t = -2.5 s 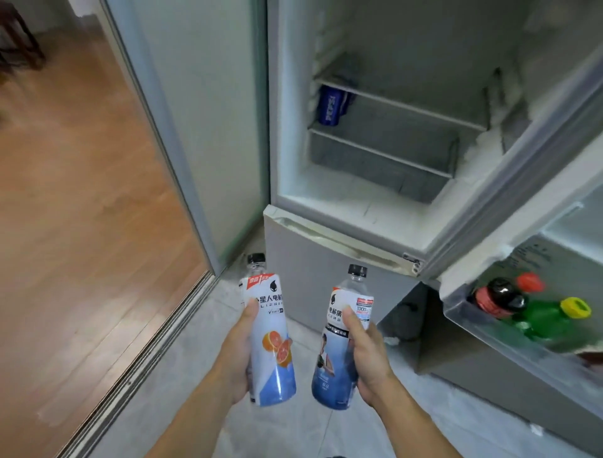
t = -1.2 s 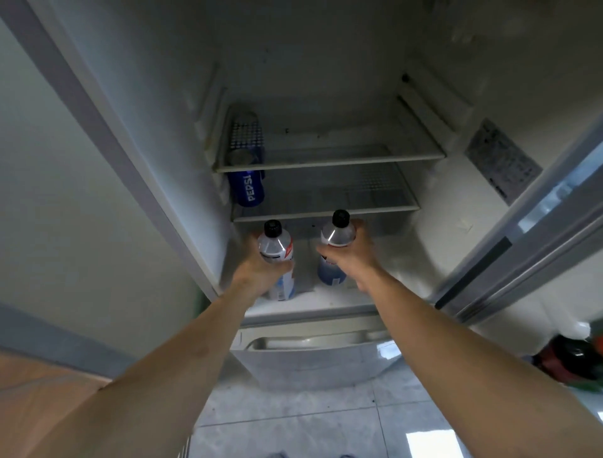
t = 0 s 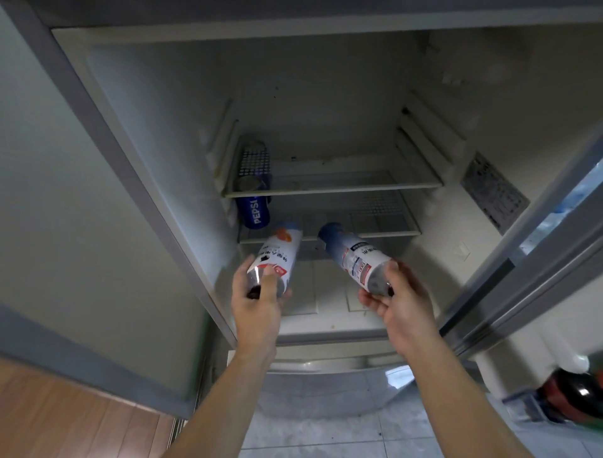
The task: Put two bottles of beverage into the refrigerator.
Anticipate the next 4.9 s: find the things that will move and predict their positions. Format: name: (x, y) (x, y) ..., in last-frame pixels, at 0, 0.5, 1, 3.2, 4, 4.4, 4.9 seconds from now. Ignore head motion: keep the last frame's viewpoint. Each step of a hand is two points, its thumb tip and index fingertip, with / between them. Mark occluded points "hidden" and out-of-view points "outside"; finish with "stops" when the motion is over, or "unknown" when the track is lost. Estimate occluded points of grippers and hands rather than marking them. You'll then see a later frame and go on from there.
white grapefruit-label drink bottle: (275, 259) (286, 218) (284, 192) hidden hidden hidden hidden
blue and white drink bottle with black cap: (357, 259) (317, 220) (310, 195) hidden hidden hidden hidden
left hand: (270, 268)/(256, 256) (301, 258)/(290, 217) (299, 224)/(295, 205) unknown
right hand: (387, 263)/(383, 262) (305, 259)/(317, 222) (305, 231)/(323, 198) unknown

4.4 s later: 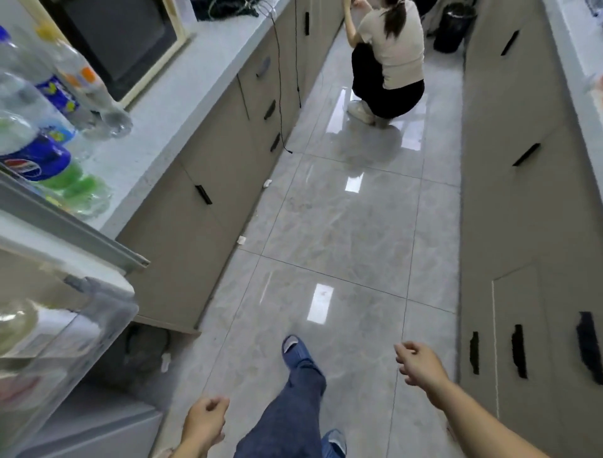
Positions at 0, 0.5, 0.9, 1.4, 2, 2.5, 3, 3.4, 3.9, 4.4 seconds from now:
yellow iced tea bottle: hidden outside outside outside outside (37, 190) (183, 228) (243, 360) outside outside
clear Pepsi bottle with blue cap: (42, 165) (42, 165) (42, 165) (42, 165) (73, 135) (77, 126) (128, 153) (209, 290) outside outside
left hand: (226, 403)/(226, 411) (213, 307)/(219, 311) (175, 232)/(167, 234) outside outside (29, 142)/outside (169, 192)/(140, 212) (228, 339)/(219, 384) outside outside
right hand: (397, 347)/(397, 359) (341, 248)/(346, 254) (278, 196)/(282, 195) (31, 141)/(4, 103) (57, 124)/(37, 86) (47, 97)/(28, 76) (114, 133)/(86, 104) (208, 291)/(163, 283) outside outside

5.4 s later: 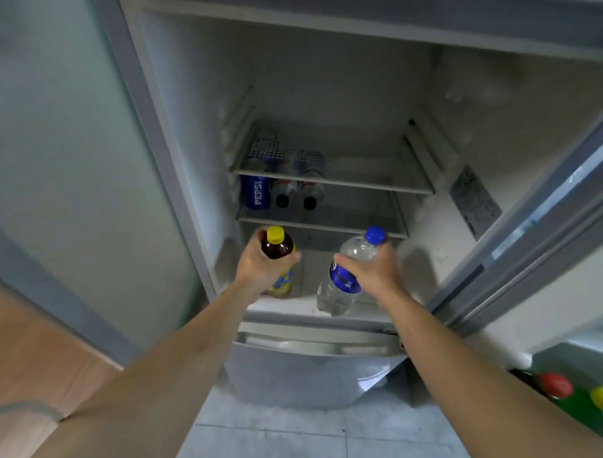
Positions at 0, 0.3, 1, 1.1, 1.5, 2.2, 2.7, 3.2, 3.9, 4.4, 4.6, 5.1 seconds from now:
yellow iced tea bottle: (278, 262) (274, 267) (277, 309) (286, 306) (341, 234) (341, 191) (341, 185) (338, 190) (338, 190) hidden hidden hidden
clear Pepsi bottle with blue cap: (349, 272) (343, 273) (344, 322) (347, 317) (391, 247) (372, 204) (371, 192) (371, 198) (371, 198) hidden hidden hidden
left hand: (301, 252)/(279, 235) (287, 247)/(271, 240) (284, 335)/(284, 329) (289, 333)/(294, 331) (351, 262)/(337, 244) (344, 226)/(346, 196) (339, 241)/(342, 203) (336, 256)/(328, 221) outside/(352, 438) outside outside outside
right hand: (335, 255)/(360, 242) (334, 239)/(353, 242) (332, 345)/(337, 342) (341, 342)/(346, 337) (370, 279)/(389, 265) (364, 231)/(385, 201) (372, 224)/(382, 192) (354, 245)/(373, 217) outside outside outside outside

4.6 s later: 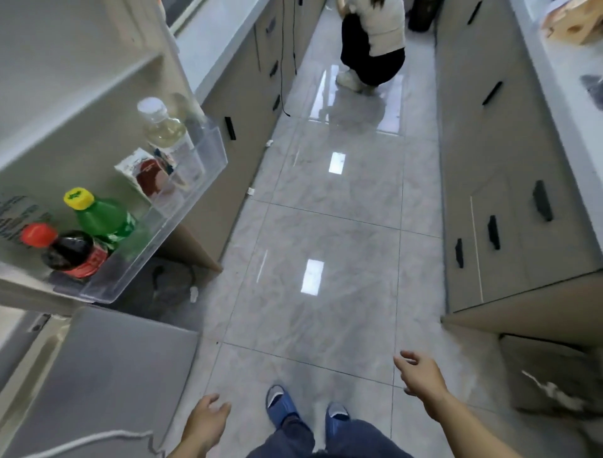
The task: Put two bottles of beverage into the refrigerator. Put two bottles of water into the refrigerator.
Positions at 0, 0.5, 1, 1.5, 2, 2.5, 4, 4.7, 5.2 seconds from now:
green tea bottle with green cap: hidden hidden (125, 65) (125, 65) (125, 65) (125, 65) (182, 11) (183, 2) (183, 2)
clear water bottle with white cap and lemon label: hidden hidden hidden hidden (90, 19) (90, 19) (90, 19) (89, 29) (109, 20)
clear water bottle with white cap and lemon label: hidden hidden (117, 34) (117, 34) (117, 34) (117, 34) (117, 34) (115, 33) (137, 48)
left hand: (229, 407)/(220, 401) (265, 326)/(263, 328) (292, 264)/(289, 268) (292, 235)/(288, 241) unknown
right hand: (394, 358)/(400, 355) (418, 389)/(424, 393) (438, 273)/(438, 277) (397, 177)/(398, 180) unknown

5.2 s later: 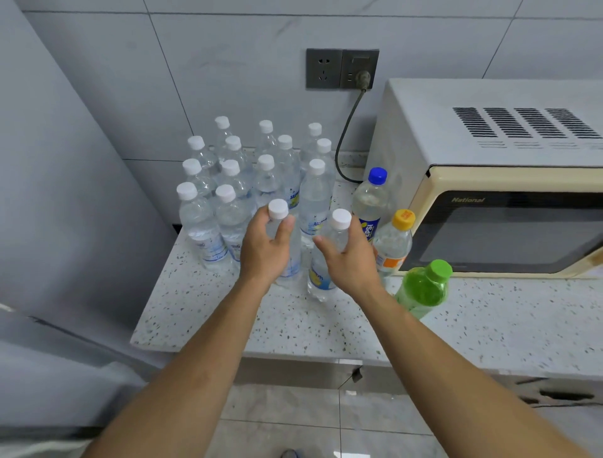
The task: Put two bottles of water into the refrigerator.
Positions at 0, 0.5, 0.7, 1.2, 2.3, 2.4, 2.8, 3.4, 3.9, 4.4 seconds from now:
clear water bottle with white cap and lemon label: (283, 244) (285, 270) (282, 277) outside hidden hidden outside outside outside outside
clear water bottle with white cap and lemon label: (329, 257) (327, 269) (325, 279) (346, 378) outside outside outside outside outside outside
left hand: (288, 214)/(282, 206) (308, 290)/(284, 263) (300, 297)/(283, 277) (271, 457)/(296, 443) unknown
right hand: (315, 235)/(332, 216) (303, 292)/(328, 260) (310, 300)/(327, 272) (359, 380)/(329, 391) outside outside outside outside outside outside

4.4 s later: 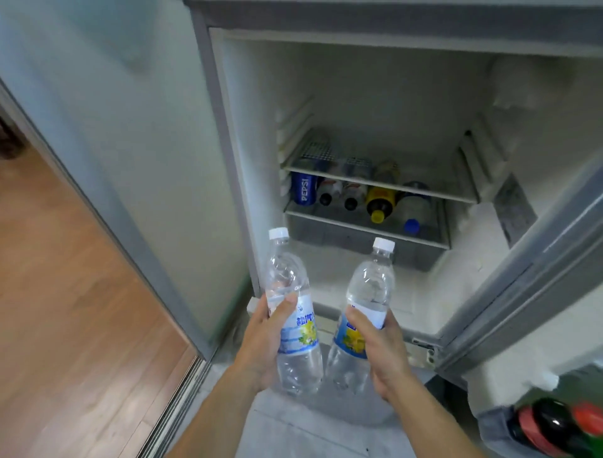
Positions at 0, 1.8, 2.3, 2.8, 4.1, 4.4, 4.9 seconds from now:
clear water bottle with white cap and lemon label: (293, 314) hidden hidden (333, 92) (334, 113) hidden hidden
clear water bottle with white cap and lemon label: (362, 319) hidden (357, 93) (356, 92) (364, 115) hidden hidden

